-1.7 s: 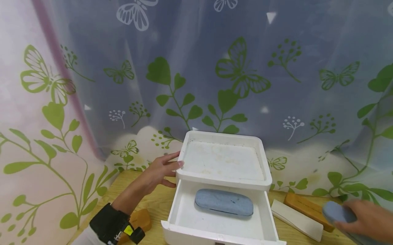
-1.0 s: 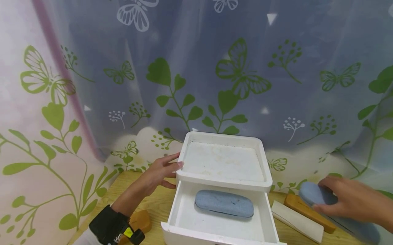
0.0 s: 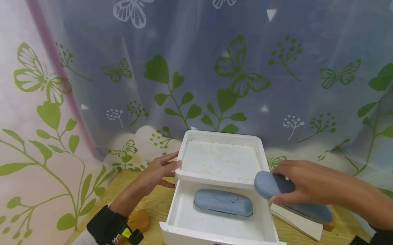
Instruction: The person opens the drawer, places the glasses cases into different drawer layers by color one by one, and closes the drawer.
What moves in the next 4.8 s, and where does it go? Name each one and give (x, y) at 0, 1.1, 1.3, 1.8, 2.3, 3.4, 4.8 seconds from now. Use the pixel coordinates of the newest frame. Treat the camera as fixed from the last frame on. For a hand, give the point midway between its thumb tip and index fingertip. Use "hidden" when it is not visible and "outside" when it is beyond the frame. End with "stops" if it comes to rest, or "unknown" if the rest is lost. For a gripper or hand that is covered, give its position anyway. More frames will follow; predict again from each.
blue glasses case: (292, 197) (239, 205) (236, 207) (228, 217) (225, 223) (226, 225) (228, 227)
right hand: (266, 185) (222, 200) (221, 203) (215, 214) (214, 218) (215, 222) (212, 209)

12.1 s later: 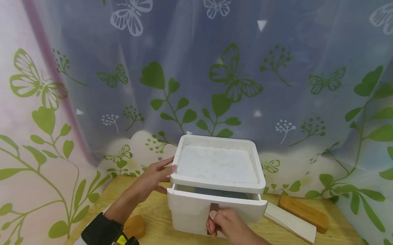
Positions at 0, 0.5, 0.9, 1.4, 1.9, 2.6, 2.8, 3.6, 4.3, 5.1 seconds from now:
white drawer with brown tab: (216, 206) (216, 200) (216, 197) stops
white drawer with brown tab: (212, 220) (212, 220) (212, 220) (212, 220) (212, 220) (212, 220) (212, 220) (212, 220) (212, 220) (211, 212)
right hand: (210, 217) (210, 209) (211, 206) (210, 205) (211, 205) (211, 205) (213, 205) (216, 214) (210, 217) (208, 219)

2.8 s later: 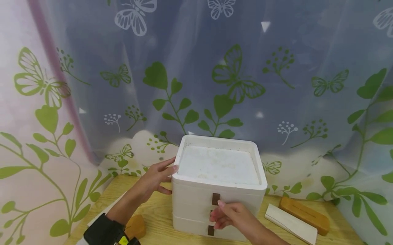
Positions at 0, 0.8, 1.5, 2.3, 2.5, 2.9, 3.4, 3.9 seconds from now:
right hand: (214, 205) (217, 215) (211, 218) (209, 219) (209, 220) (209, 221) (209, 224) (210, 227)

